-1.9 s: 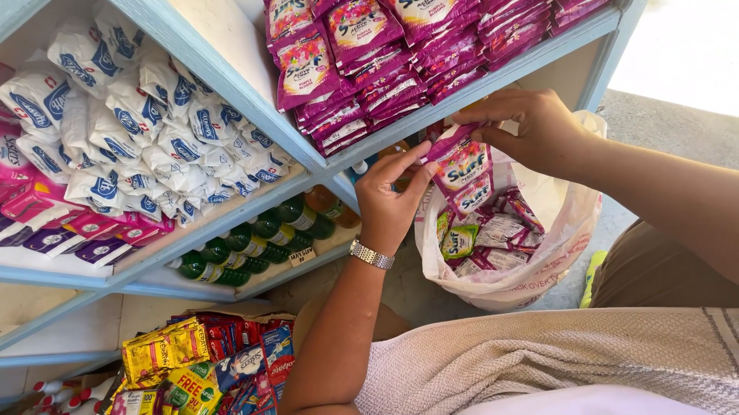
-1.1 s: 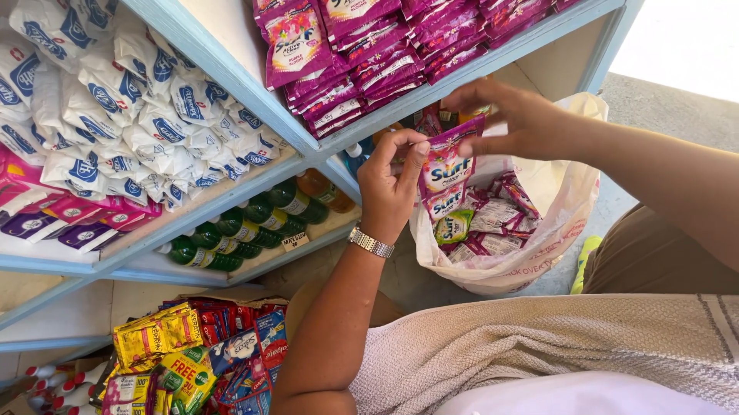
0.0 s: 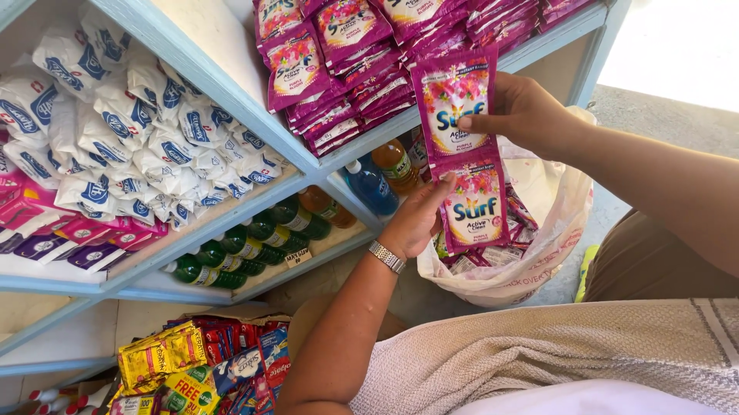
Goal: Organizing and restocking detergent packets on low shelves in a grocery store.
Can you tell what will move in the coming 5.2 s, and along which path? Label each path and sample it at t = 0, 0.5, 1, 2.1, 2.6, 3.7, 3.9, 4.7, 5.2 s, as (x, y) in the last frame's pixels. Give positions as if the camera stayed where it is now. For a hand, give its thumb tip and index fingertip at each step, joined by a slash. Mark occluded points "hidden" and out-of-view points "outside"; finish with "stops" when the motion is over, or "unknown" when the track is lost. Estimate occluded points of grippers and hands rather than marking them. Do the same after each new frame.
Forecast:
strip of purple Surf detergent sachets: (464, 156) (456, 177) (423, 166) (436, 161) (436, 160) (422, 145) (411, 129) (287, 23) (312, 49)
left hand: (448, 179)/(467, 178) (391, 151)/(445, 150) (394, 152)/(406, 142) (435, 171)/(444, 157) (436, 174)/(441, 161) (404, 150)/(406, 135) (391, 132)/(391, 120) (270, 30)/outside (318, 19)/(309, 4)
right hand: (464, 125)/(455, 104) (474, 163)/(445, 146) (468, 158)/(429, 155) (452, 150)/(450, 121) (460, 149)/(463, 126) (474, 145)/(465, 134) (466, 133)/(455, 115) (338, 62)/(321, 42) (362, 97)/(345, 79)

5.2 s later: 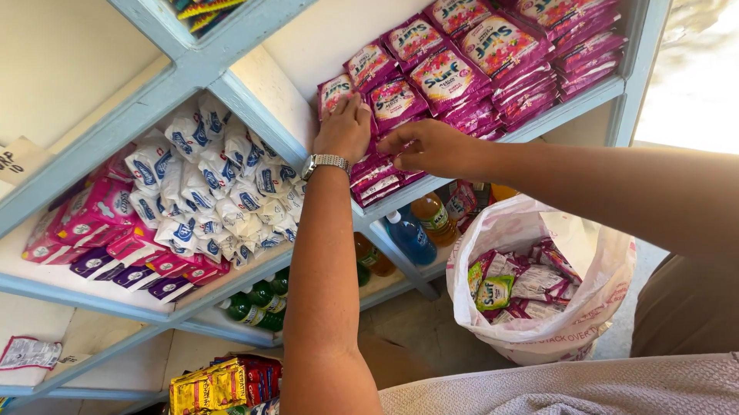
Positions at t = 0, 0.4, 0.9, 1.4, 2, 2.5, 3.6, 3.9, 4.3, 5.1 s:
strip of purple Surf detergent sachets: (356, 127) (385, 125) hidden hidden hidden hidden hidden hidden hidden hidden
strip of purple Surf detergent sachets: hidden hidden hidden (508, 244) (501, 237) (487, 254) (463, 227) (464, 228) (474, 220) (476, 210)
left hand: (362, 105)/(355, 93) (365, 113)/(348, 105) (465, 251)/(470, 235) (464, 252)/(468, 236) (463, 252)/(466, 235) (456, 251)/(462, 235) (461, 227)/(461, 230) (461, 227)/(462, 228) (483, 247)/(479, 237) (463, 227)/(471, 233)
right hand: (397, 166)/(383, 152) (478, 247)/(457, 244) (511, 280)/(491, 271) (520, 277)/(520, 273) (488, 274)/(480, 270) (502, 259)/(500, 258) (487, 215)/(481, 204) (483, 214)/(476, 206) (479, 187)/(476, 187) (506, 155)/(506, 156)

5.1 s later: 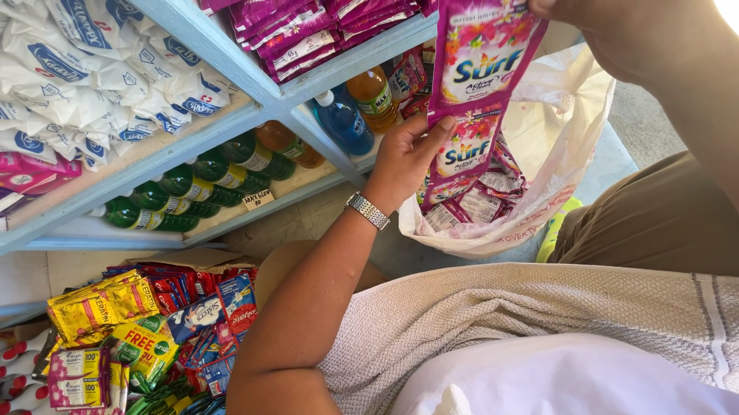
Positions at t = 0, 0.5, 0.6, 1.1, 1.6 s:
strip of purple Surf detergent sachets: (473, 101) (490, 83) (491, 81) (449, 115) (460, 135)
left hand: (449, 127)/(456, 134) (454, 134)/(461, 132) (455, 137)/(462, 133) (430, 115)/(441, 99) (425, 107)/(413, 78)
right hand: (548, 8)/(544, 11) outside outside (494, 88)/(475, 55) (492, 83)/(478, 63)

